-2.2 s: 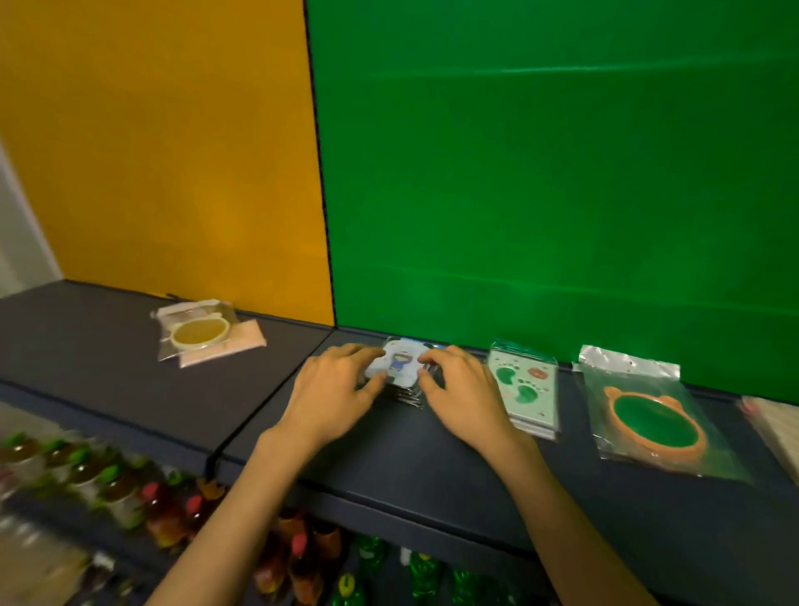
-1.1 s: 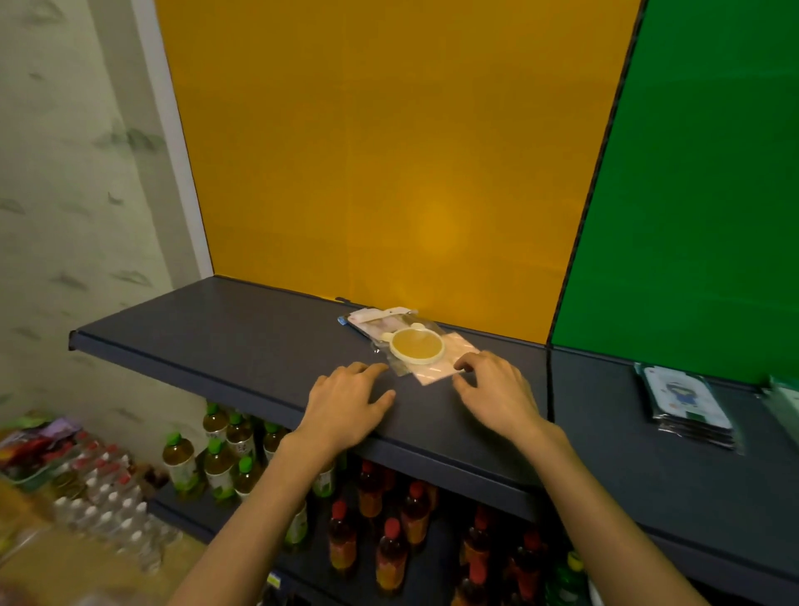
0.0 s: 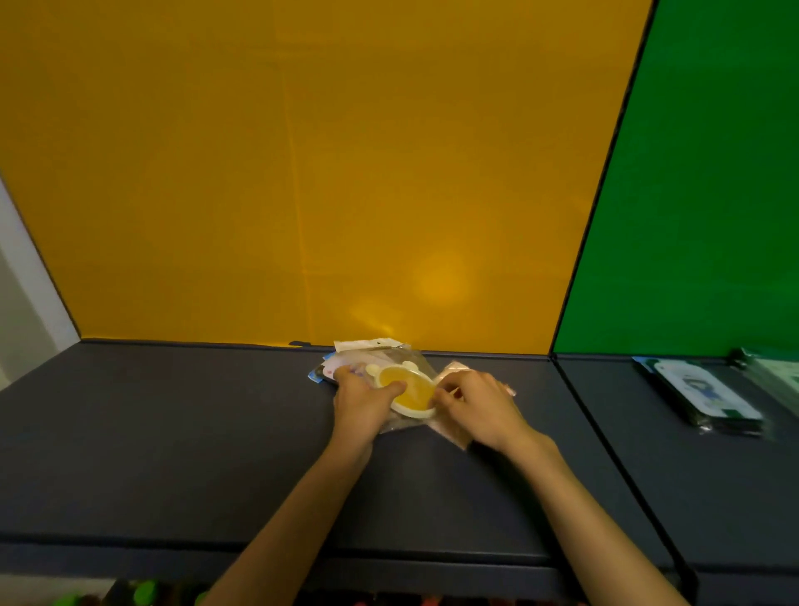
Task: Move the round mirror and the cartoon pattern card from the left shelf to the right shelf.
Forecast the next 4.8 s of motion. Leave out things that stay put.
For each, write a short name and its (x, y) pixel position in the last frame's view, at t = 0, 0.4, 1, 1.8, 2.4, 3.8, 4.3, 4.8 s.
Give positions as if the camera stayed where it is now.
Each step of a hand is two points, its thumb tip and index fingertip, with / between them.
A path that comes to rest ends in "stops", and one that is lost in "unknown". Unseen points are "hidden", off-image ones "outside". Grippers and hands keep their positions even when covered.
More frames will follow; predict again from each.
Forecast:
cream bear-ear round mirror in clear bag: (406, 389) (315, 377) (252, 375) (397, 374) (635, 464) (593, 357) (690, 343) outside
cartoon pattern card: (351, 364) (351, 364) (365, 373) (499, 379) outside (706, 372) (702, 374) (699, 375)
left hand: (403, 380)/(357, 364) (292, 372)/(289, 356) (218, 374)/(230, 370) (373, 378)/(375, 360) (636, 482)/(638, 480) (615, 365)/(615, 359) (732, 350)/(734, 347) outside
right hand: (439, 391)/(435, 399) (406, 377)/(408, 375) (362, 396)/(398, 379) (533, 408)/(531, 398) outside (738, 382)/(742, 382) outside outside

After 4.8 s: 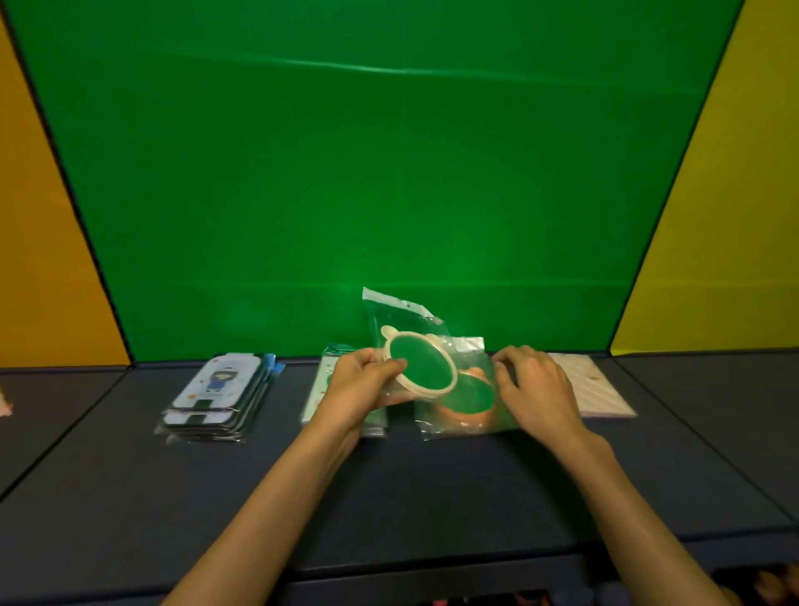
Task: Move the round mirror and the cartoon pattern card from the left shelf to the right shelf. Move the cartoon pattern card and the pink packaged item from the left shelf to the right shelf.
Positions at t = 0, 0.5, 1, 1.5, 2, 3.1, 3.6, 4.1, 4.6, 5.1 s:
cream bear-ear round mirror in clear bag: (419, 362) (456, 384) (450, 374) stops
pink quilted packaged item: (4, 402) (4, 402) (4, 402) (4, 402) (4, 402) (4, 402) outside outside outside outside
left hand: (404, 366)/(403, 367) (453, 386)/(422, 387) (365, 386)/(354, 355) (39, 477)/(38, 432) outside outside outside outside outside outside
right hand: (501, 366)/(497, 366) (526, 377)/(521, 378) (423, 375)/(414, 365) (141, 443)/(150, 412) outside outside/(2, 379) outside outside outside/(7, 405) outside/(29, 398)

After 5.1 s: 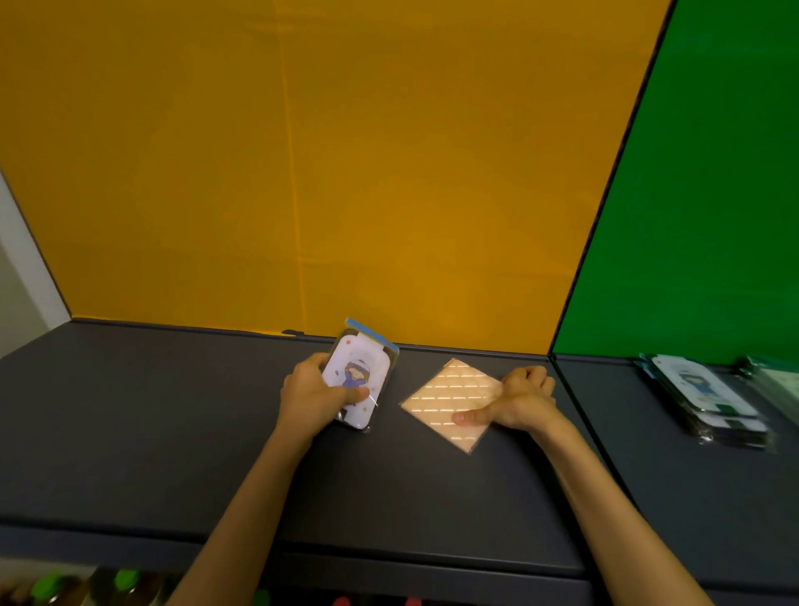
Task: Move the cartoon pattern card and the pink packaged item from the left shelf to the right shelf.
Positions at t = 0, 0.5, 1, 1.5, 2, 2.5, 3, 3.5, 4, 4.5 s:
cartoon pattern card with blue header: (358, 375) (366, 368) (378, 361) (539, 403) outside outside (731, 385) (715, 387) stops
pink quilted packaged item: (454, 404) (459, 400) (502, 377) (685, 438) outside outside outside outside outside outside
left hand: (367, 392)/(345, 368) (374, 385)/(350, 356) (375, 368)/(371, 351) (528, 400)/(525, 386) (778, 487)/(779, 474) (794, 418)/outside (717, 376)/(708, 394) outside outside outside
right hand: (448, 416)/(509, 379) (457, 410)/(494, 388) (511, 375)/(514, 371) (704, 475)/(686, 448) outside outside outside outside outside outside

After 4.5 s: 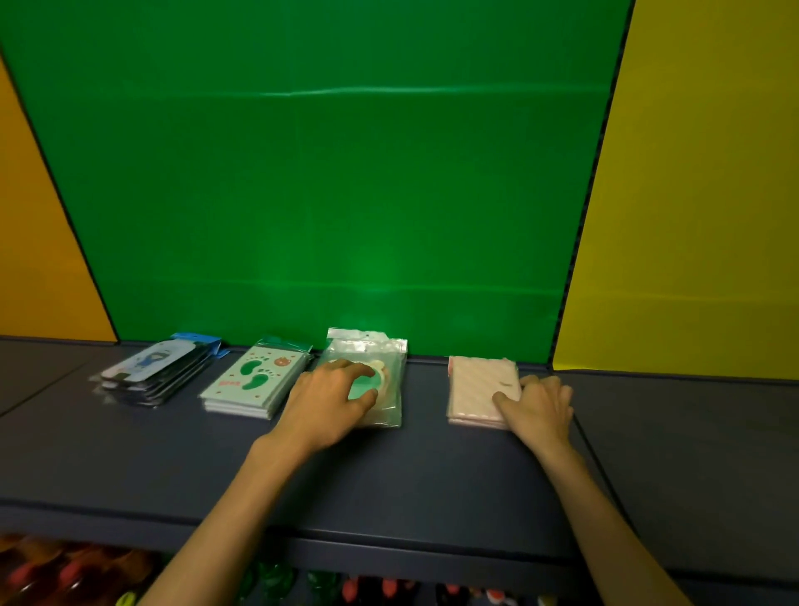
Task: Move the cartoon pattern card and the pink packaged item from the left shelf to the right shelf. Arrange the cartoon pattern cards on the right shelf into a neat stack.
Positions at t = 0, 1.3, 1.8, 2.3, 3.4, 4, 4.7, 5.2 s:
pink quilted packaged item: (483, 389) (510, 382) stops
stack of cartoon pattern cards: (154, 370) (154, 370) (154, 370) (153, 368) (145, 335) (131, 336) (143, 336) (130, 334)
left hand: (375, 389)/(372, 372) outside/(14, 406) (91, 365)/(95, 353) (148, 361)/(137, 381) (129, 355)/(126, 316) (110, 335)/(125, 319) (131, 348)/(134, 320) (120, 341)/(131, 320)
right hand: (498, 394)/(521, 388) (103, 409)/(133, 392) (147, 360)/(172, 376) (161, 357)/(168, 382) (155, 360)/(166, 327) (121, 346)/(159, 322) (144, 355)/(173, 325) (140, 346)/(154, 326)

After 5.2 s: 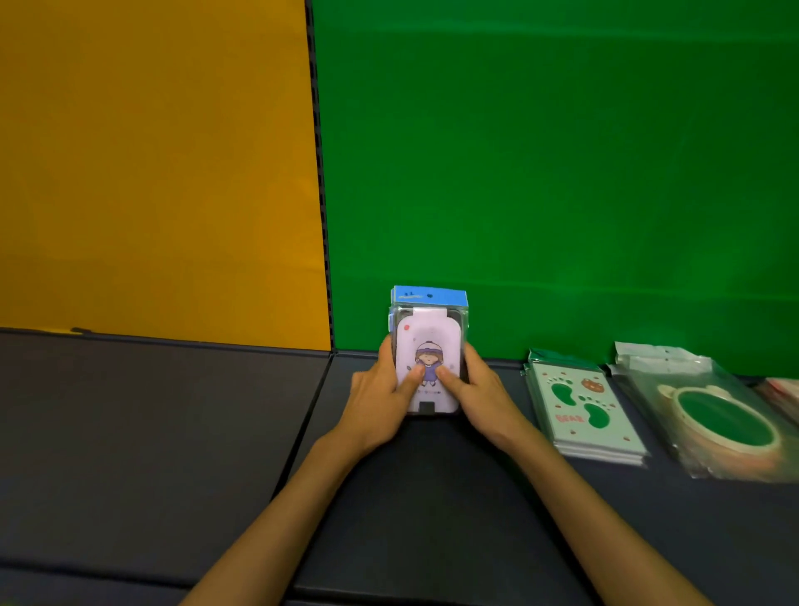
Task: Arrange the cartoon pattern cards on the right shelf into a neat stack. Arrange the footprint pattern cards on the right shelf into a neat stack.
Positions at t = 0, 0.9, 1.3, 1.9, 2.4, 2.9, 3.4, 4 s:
stack of cartoon pattern cards: (428, 354) (418, 382) (415, 381) (417, 381) (425, 385) stops
left hand: (424, 363)/(412, 334) (422, 364)/(403, 397) (410, 364)/(406, 369) (404, 362)/(388, 344) (446, 351)/(435, 327) (561, 370)/(536, 347) (575, 398)/(521, 399) (558, 392)/(540, 408)
right hand: (438, 368)/(438, 341) (424, 366)/(442, 397) (422, 366)/(435, 394) (427, 363)/(450, 377) (475, 362)/(487, 334) (600, 384)/(611, 379) (607, 405)/(653, 421) (604, 406)/(615, 408)

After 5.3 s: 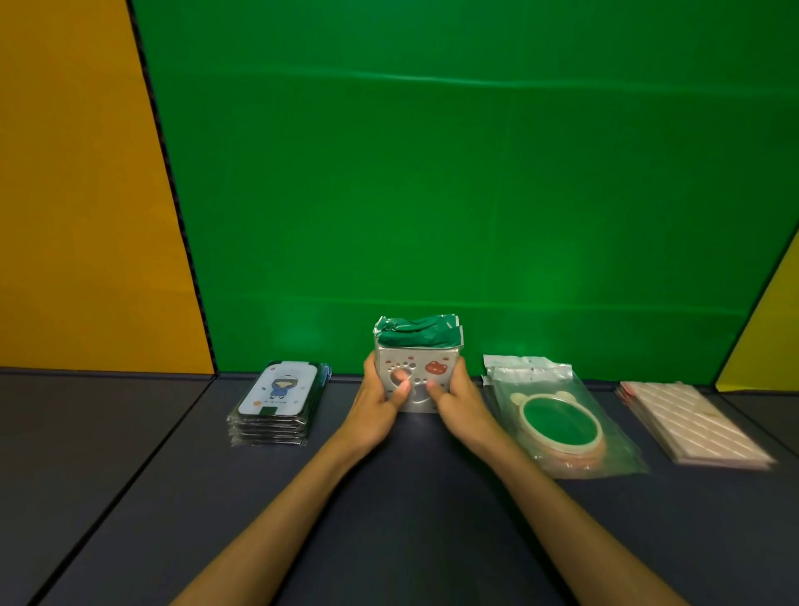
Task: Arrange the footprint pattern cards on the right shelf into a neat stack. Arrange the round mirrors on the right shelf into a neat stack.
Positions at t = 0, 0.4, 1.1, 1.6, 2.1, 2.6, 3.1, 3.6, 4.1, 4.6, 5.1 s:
stack of footprint pattern cards: (418, 366) (415, 366) (416, 370) (413, 370) (410, 388) (401, 411) (403, 409) (401, 405) (400, 405) (411, 416) (411, 416)
left hand: (410, 383)/(391, 354) (406, 373)/(372, 336) (403, 373)/(383, 339) (400, 382)/(393, 348) (398, 386)/(387, 380) (394, 400)/(375, 411) (391, 467)/(387, 407) (388, 458)/(382, 405) (391, 433)/(389, 388) (424, 384)/(416, 358) (539, 402)/(511, 376)
right hand: (429, 385)/(432, 359) (427, 380)/(442, 344) (429, 379)/(434, 355) (429, 389)/(440, 341) (425, 397)/(420, 379) (416, 411)/(423, 413) (416, 467)/(412, 417) (419, 466)/(423, 415) (403, 434)/(418, 383) (438, 394)/(449, 371) (564, 407)/(564, 381)

